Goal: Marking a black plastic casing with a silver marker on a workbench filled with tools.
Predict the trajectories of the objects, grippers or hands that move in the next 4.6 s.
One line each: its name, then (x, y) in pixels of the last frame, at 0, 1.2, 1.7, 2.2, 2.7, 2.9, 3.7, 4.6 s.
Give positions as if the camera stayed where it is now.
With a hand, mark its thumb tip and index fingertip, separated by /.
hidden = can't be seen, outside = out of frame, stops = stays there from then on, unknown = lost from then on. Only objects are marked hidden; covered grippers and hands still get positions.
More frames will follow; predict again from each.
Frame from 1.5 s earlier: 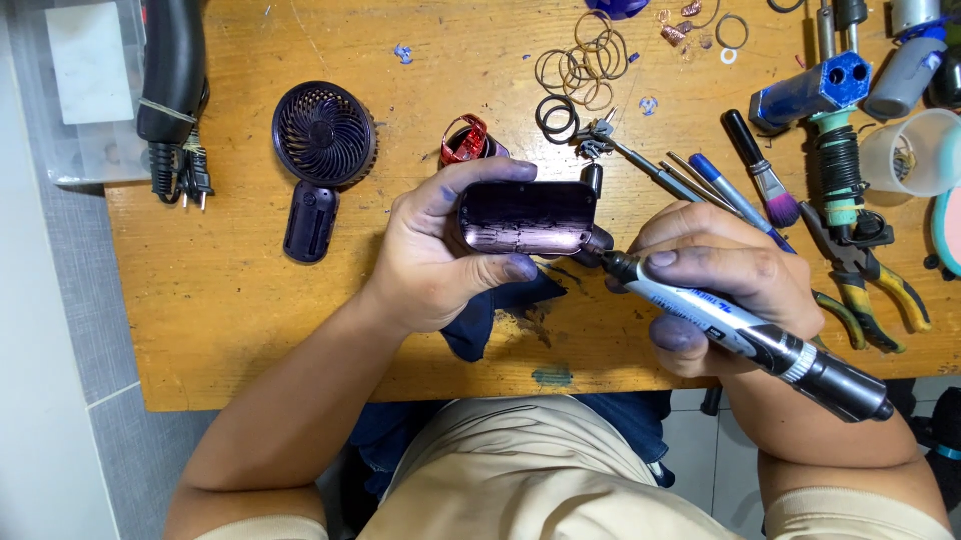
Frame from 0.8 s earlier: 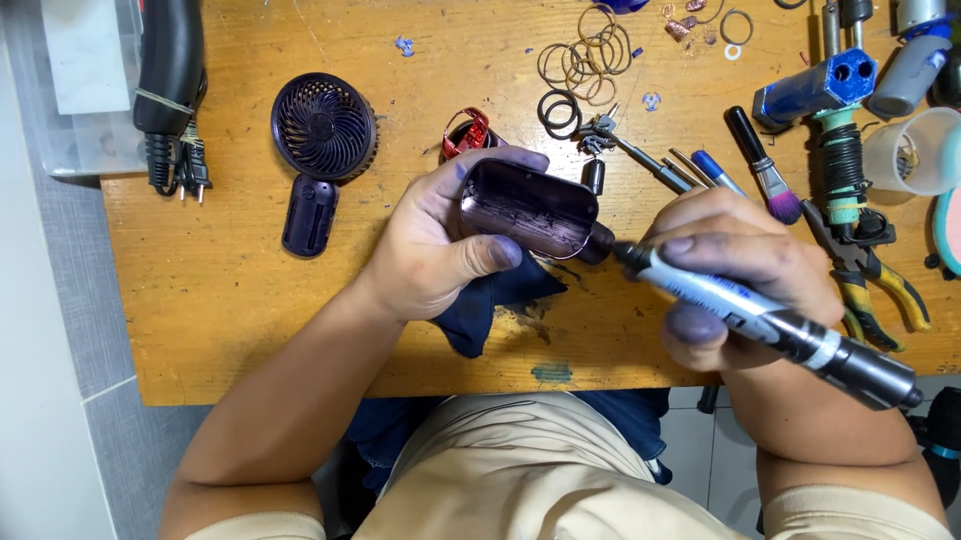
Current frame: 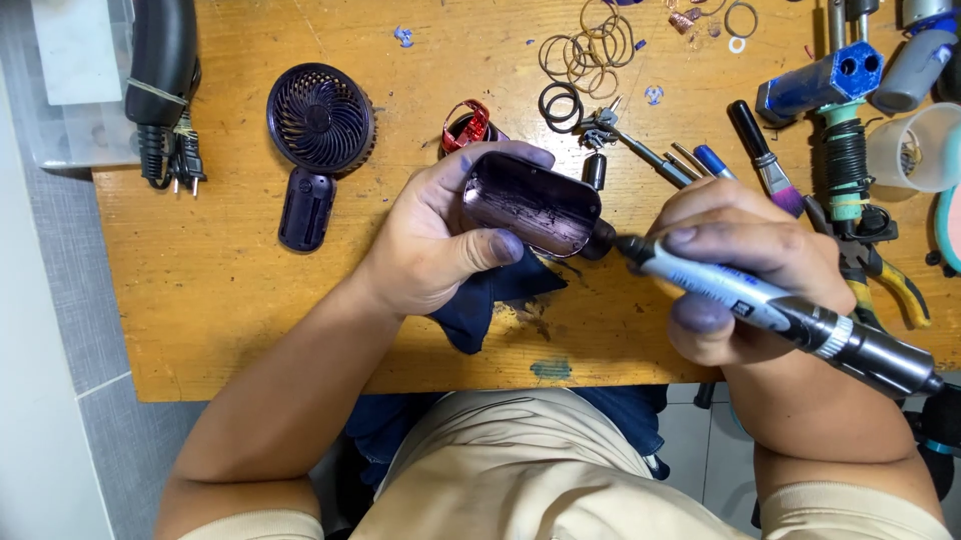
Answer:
dark purple plastic casing shell: (532, 204) (530, 210) (530, 212) (525, 215) (519, 224) (519, 218) (514, 195) (517, 198)
silver and black marker: (773, 310) (794, 300) (785, 307) (765, 313) (764, 316) (760, 320) (715, 334) (735, 323)
left hand: (516, 250)/(539, 165) (509, 242)/(536, 171) (514, 248)/(541, 176) (515, 253)/(548, 183) (508, 263)/(539, 174) (499, 239)/(533, 159) (494, 215)/(536, 118) (494, 217)/(523, 123)
right hand: (692, 296)/(686, 242) (688, 297)/(678, 246) (679, 295)/(672, 259) (669, 299)/(659, 252) (673, 300)/(659, 252) (675, 311)/(665, 251) (636, 322)/(629, 273) (644, 316)/(636, 265)

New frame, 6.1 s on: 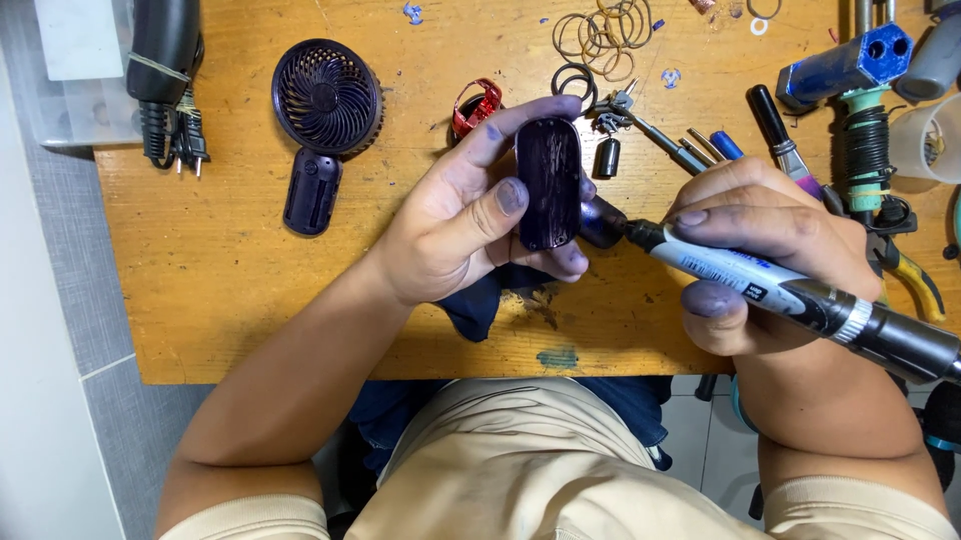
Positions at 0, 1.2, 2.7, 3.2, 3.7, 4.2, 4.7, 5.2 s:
dark purple plastic casing shell: (548, 183) (553, 198) (559, 215) (558, 214) (558, 218) (556, 220) (558, 224) (563, 228)
silver and black marker: (790, 299) (770, 288) (784, 282) (789, 283) stops
left hand: (523, 193)/(561, 105) (525, 206)/(578, 126) (528, 222)/(587, 145) (528, 221)/(586, 146) (528, 223)/(586, 149) (527, 225)/(586, 150) (531, 230)/(592, 155) (536, 238)/(595, 164)
right hand: (696, 282)/(687, 224) (675, 290)/(655, 235) (688, 279)/(670, 219) (690, 283)/(669, 224) (693, 292)/(666, 228) (695, 289)/(667, 233) stops

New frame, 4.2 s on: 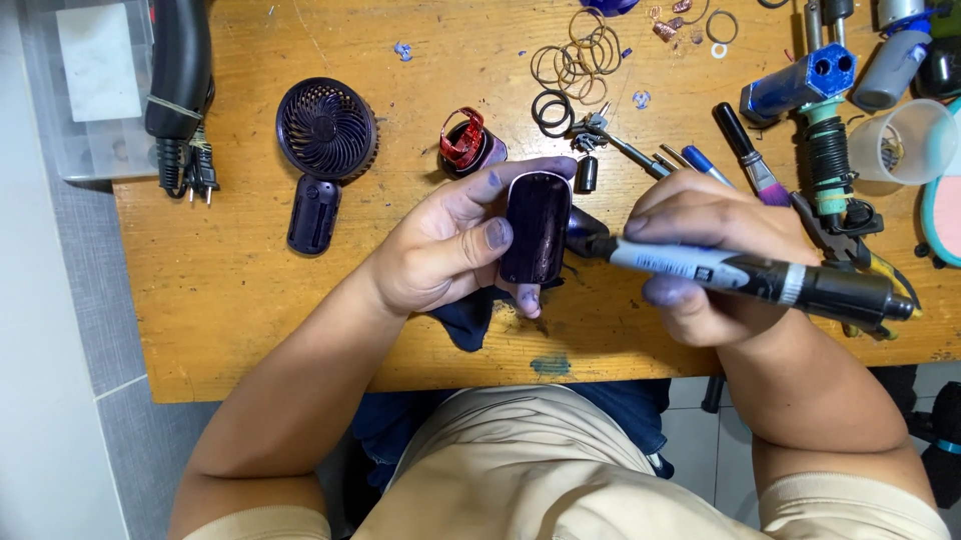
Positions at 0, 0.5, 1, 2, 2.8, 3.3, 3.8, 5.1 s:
left hand: (507, 233)/(560, 164) (510, 237)/(565, 169) (515, 243)/(568, 177) (516, 247)/(571, 180) (519, 252)/(575, 189) (518, 251)/(575, 185) (517, 247)/(574, 185) (515, 253)/(578, 194)
right hand: (657, 283)/(633, 235) (654, 282)/(636, 236) (656, 281)/(638, 233) (666, 265)/(650, 221) (667, 271)/(648, 226) (657, 286)/(637, 241) (658, 302)/(630, 260) (665, 281)/(646, 238)

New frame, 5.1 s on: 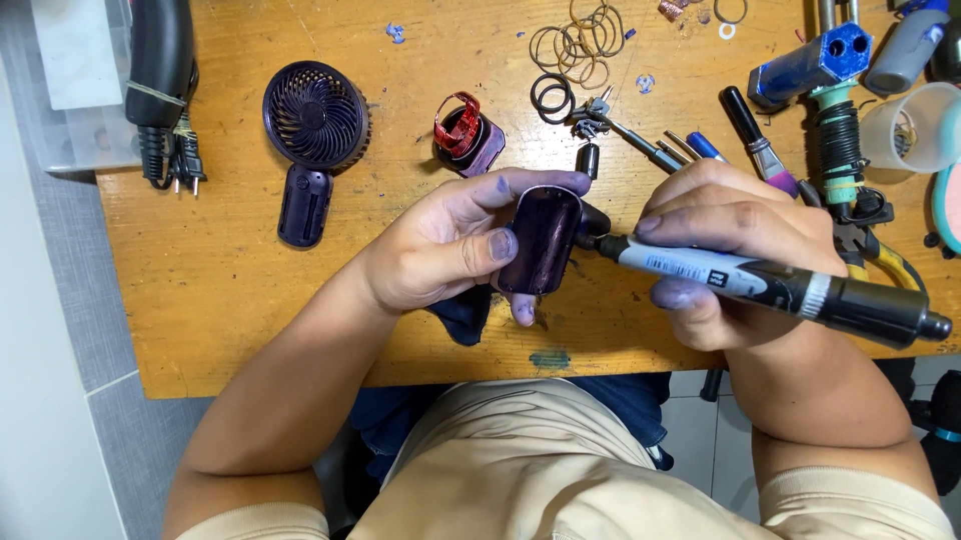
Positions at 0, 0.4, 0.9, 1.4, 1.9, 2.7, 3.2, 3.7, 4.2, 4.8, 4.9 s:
dark purple plastic casing shell: (539, 240) (539, 240) (532, 246) (535, 246) (539, 296) (559, 264) (579, 218) (579, 215) (557, 217) (524, 202) (526, 202)
silver and black marker: (764, 283) (764, 285) (765, 274) (795, 259) (628, 257) (654, 250) (684, 209) (692, 207) (689, 211) (768, 287) (765, 289)
left hand: (512, 248)/(578, 184) (513, 249)/(579, 184) (509, 245)/(579, 194) (510, 246)/(579, 195) (511, 278)/(571, 250) (500, 243)/(564, 236) (568, 278)/(562, 155) (560, 267)/(559, 170) (556, 264)/(548, 170) (530, 246)/(511, 159) (530, 246)/(511, 160)
right hand: (670, 278)/(650, 231) (671, 284)/(648, 234) (670, 268)/(653, 222) (714, 260)/(695, 202) (580, 322)/(580, 246) (564, 309)/(592, 218) (570, 264)/(649, 179) (575, 268)/(657, 174) (574, 264)/(650, 174) (700, 264)/(675, 212) (697, 276)/(670, 211)

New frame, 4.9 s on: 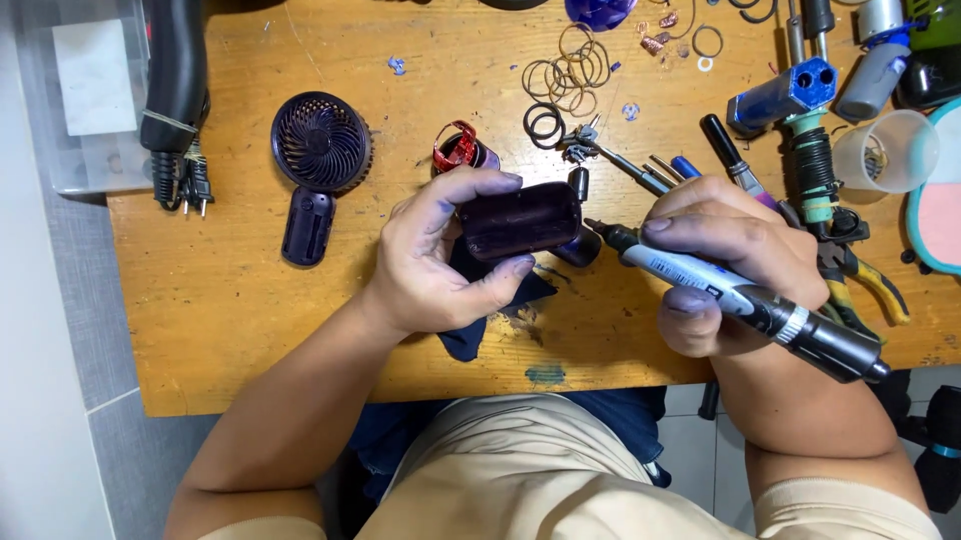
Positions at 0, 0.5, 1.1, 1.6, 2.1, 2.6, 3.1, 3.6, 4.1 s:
silver and black marker: (739, 300) (742, 308) (744, 303) (760, 296) (761, 288) (766, 289) (762, 295) (758, 299) (795, 290)
left hand: (524, 263)/(506, 184) (526, 258)/(506, 183) (526, 256)/(508, 182) (522, 265)/(508, 188) (524, 272)/(514, 193) (524, 278)/(518, 197) (526, 276)/(521, 197) (527, 272)/(518, 194) (526, 261)/(510, 181)
right hand: (676, 289)/(652, 230) (673, 294)/(646, 246) (675, 300)/(649, 240) (695, 298)/(653, 239) (689, 287)/(653, 235) (696, 292)/(660, 236) (689, 295)/(658, 233) (684, 296)/(653, 239) (745, 298)/(687, 234)

